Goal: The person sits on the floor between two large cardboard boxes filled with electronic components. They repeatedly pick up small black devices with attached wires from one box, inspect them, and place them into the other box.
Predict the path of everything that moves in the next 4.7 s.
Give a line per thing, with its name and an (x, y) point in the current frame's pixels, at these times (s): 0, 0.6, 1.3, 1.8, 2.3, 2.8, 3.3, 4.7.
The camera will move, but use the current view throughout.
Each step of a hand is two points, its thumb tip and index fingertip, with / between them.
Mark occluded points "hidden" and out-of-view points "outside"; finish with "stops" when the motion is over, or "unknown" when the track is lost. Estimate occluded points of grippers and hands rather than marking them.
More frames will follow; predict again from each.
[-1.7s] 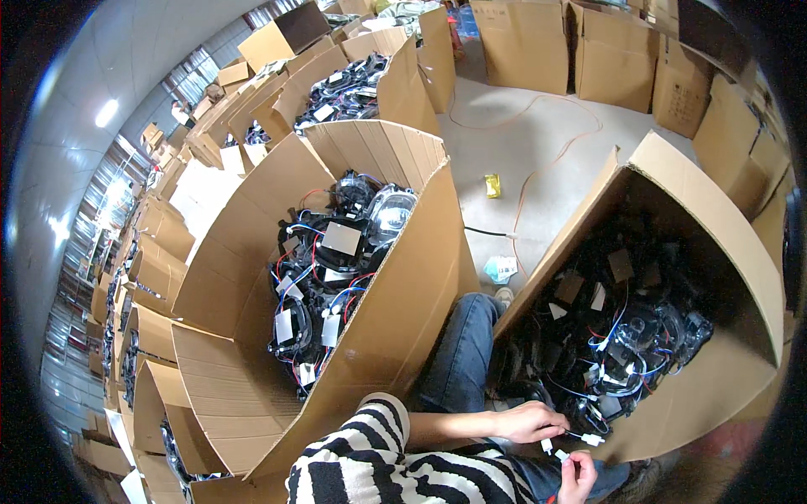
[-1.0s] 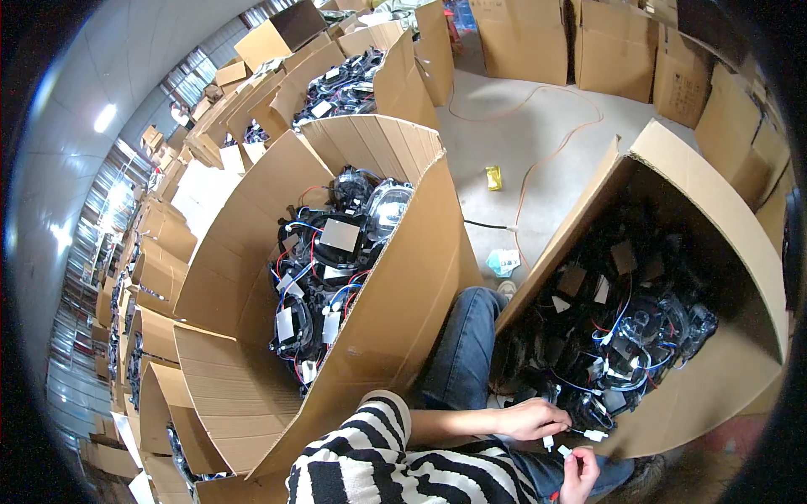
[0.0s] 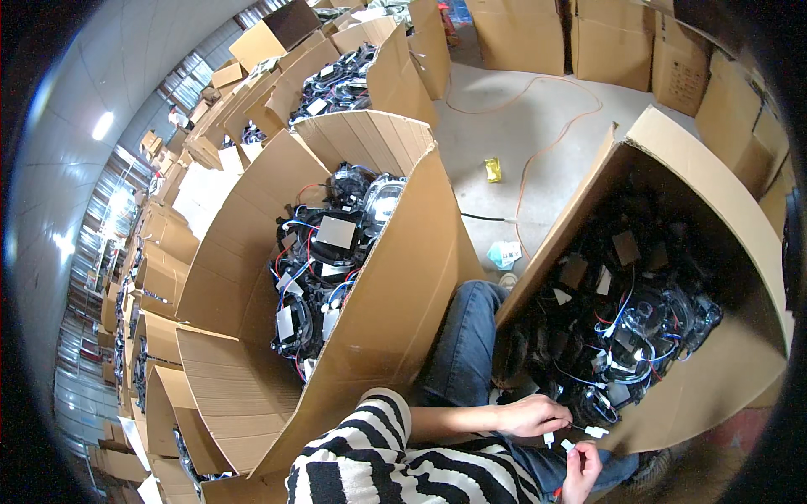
white test plug with red leads: (567, 445) (577, 457) (585, 454) (595, 485) (570, 480) (549, 487) (545, 474) (577, 444)
black lamp with wires: (594, 404) (561, 394) (568, 394) (646, 377) hidden hidden hidden hidden
black lamp with wires: hidden hidden hidden hidden (518, 350) (518, 350) (527, 359) (577, 399)
left hand: (563, 426)/(568, 423) (547, 421)/(553, 423) (551, 429)/(559, 430) (611, 373)/(612, 366) (390, 193)/(407, 166) (498, 387)/(500, 383) (533, 372)/(526, 372) (547, 423)/(580, 417)
right hand: (572, 452)/(575, 447) (579, 463)/(584, 462) (588, 461)/(593, 461) (598, 490)/(599, 490) (573, 485)/(577, 484) (553, 494)/(555, 494) (550, 481)/(554, 480) (576, 455)/(584, 456)

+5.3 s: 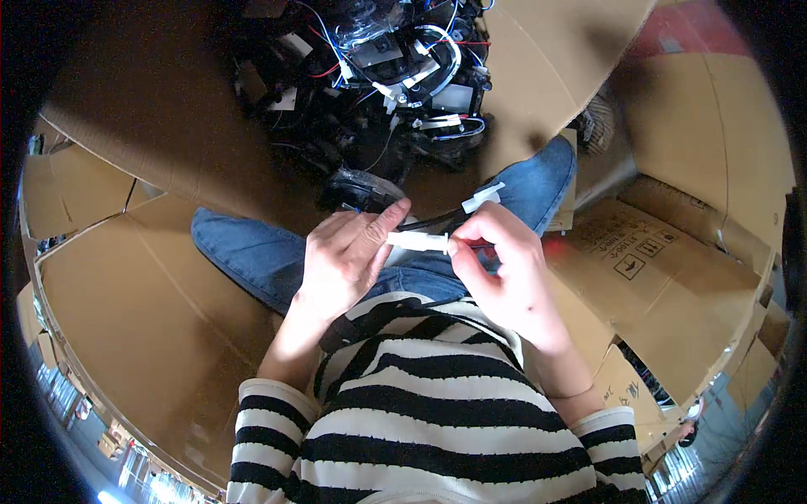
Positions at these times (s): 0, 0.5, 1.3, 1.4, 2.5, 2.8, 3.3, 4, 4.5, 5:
white test plug with red leads: (439, 243) (491, 256) (491, 265) (485, 261) (500, 278) (491, 282) (465, 283) (444, 285) (435, 277) (428, 265)
black lamp with wires: hidden hidden hidden hidden (313, 164) (313, 164) (336, 163) (355, 199) (354, 185) (360, 171)
left hand: (387, 244)/(406, 203) (393, 248)/(405, 229) (384, 250)/(394, 244) (383, 250)/(395, 245) unknown
right hand: (452, 250)/(463, 245) (509, 261)/(509, 257) (507, 273)/(510, 270) (504, 267)/(508, 263) (516, 279)/(518, 274) (507, 282)/(511, 279) (485, 283)/(486, 280) (464, 286)/(470, 282) (452, 281)/(456, 274) (448, 274)/(452, 269)

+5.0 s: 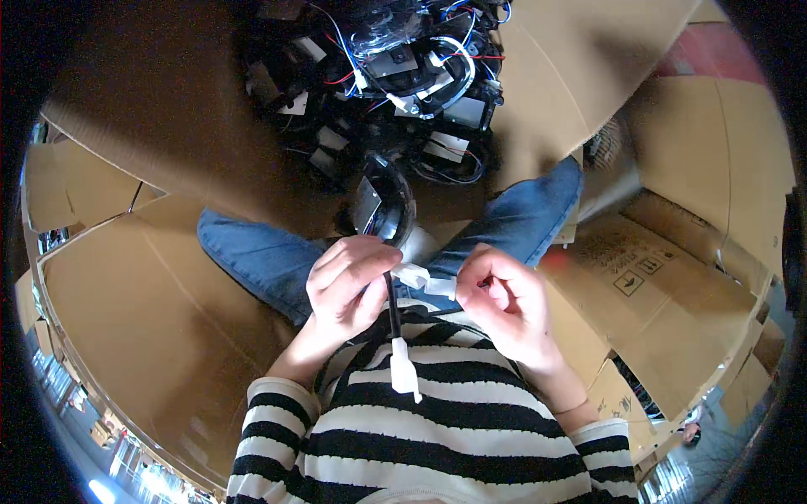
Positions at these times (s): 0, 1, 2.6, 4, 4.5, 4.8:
white test plug with red leads: (440, 287) (478, 290) (509, 296) (457, 286) (431, 325) (418, 305)
black lamp with wires: (383, 202) (402, 214) (64, 363) hidden hidden hidden
black lamp with wires: (323, 166) (323, 166) (323, 166) (314, 190) (371, 208) (350, 214)
right hand: (458, 296)/(463, 292) (497, 290)/(499, 288) (525, 295)/(527, 293) (474, 285)/(477, 279) (448, 324)/(453, 318) (437, 308)/(443, 304)

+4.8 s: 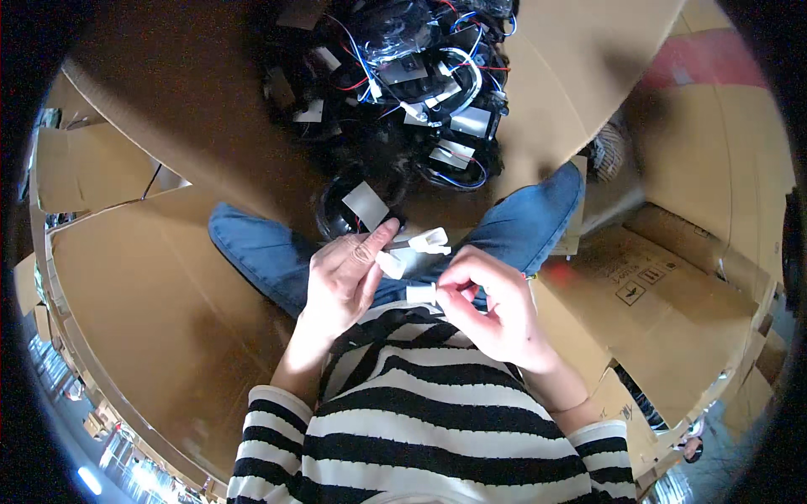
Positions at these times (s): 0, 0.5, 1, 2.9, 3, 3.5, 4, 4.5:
white test plug with red leads: (421, 294) (426, 262) (483, 283) (508, 296) (485, 297) (493, 281) (459, 271) (433, 292)
black lamp with wires: (359, 205) (395, 217) (379, 219) hidden hidden hidden hidden hidden
black lamp with wires: hidden hidden (351, 156) (351, 156) (351, 156) (351, 156) (352, 174) (381, 217)
left hand: (378, 262)/(392, 222) (385, 261)/(399, 222) (379, 269)/(386, 263) unknown
right hand: (439, 297)/(445, 292) (443, 269)/(452, 265) (500, 281)/(501, 279) (520, 296)/(521, 294) (509, 295)/(510, 293) (509, 282)/(511, 283) (478, 269)/(480, 268) (453, 293)/(456, 287)

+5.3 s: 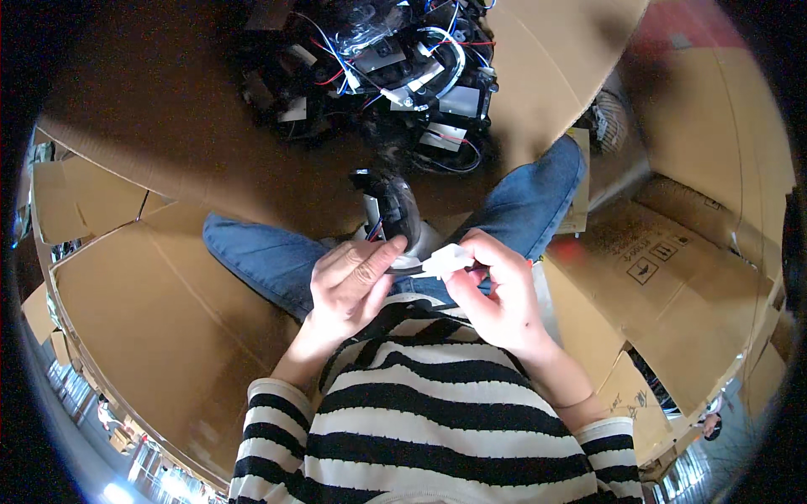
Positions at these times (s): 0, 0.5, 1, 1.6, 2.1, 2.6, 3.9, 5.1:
white test plug with red leads: (425, 274) (429, 262) (484, 277) (469, 277) (544, 269) (525, 283) (546, 258) hidden
black lamp with wires: (388, 208) (381, 188) (392, 217) (407, 210) (349, 186) hidden hidden hidden
black lamp with wires: (448, 142) (448, 142) (448, 142) (448, 142) (448, 142) (448, 142) (450, 156) (438, 204)
left hand: (389, 273)/(399, 240) (388, 255)/(406, 235) (392, 270)/(407, 244) (393, 287)/(415, 272) (154, 335)/(173, 284) unknown
right hand: (445, 275)/(451, 269) (444, 277)/(444, 277) (499, 281)/(502, 285) (486, 284)/(493, 284) (558, 273)/(551, 281) (545, 287)/(542, 294) (563, 265)/(556, 272) (480, 299)/(484, 300)

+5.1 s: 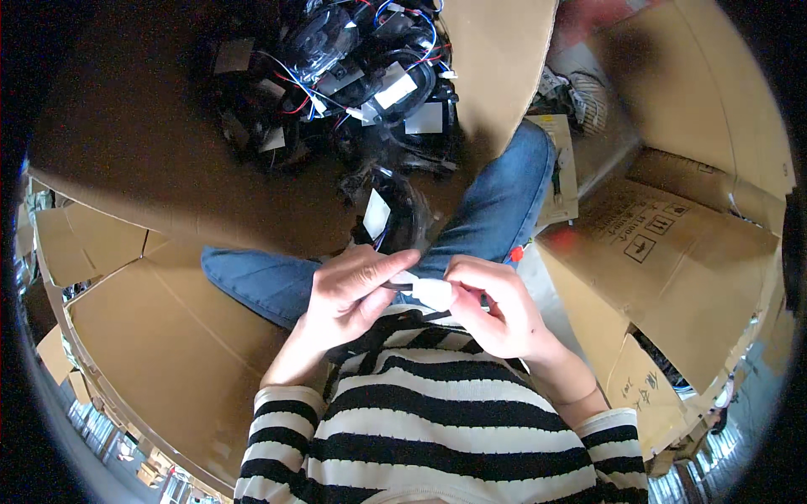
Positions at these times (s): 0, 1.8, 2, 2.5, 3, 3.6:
white test plug with red leads: hidden (472, 304) (476, 292) (524, 275) (491, 283) (495, 276)
black lamp with wires: (391, 213) (384, 234) (384, 217) (360, 250) hidden hidden
left hand: (395, 288)/(408, 253) (395, 289)/(419, 259) (394, 287)/(418, 259) (286, 321)/(317, 274) unknown
right hand: (444, 298)/(449, 299) (487, 310)/(492, 311) (492, 303)/(500, 304) (537, 281)/(536, 290) (510, 288)/(514, 291) (515, 282)/(513, 286)

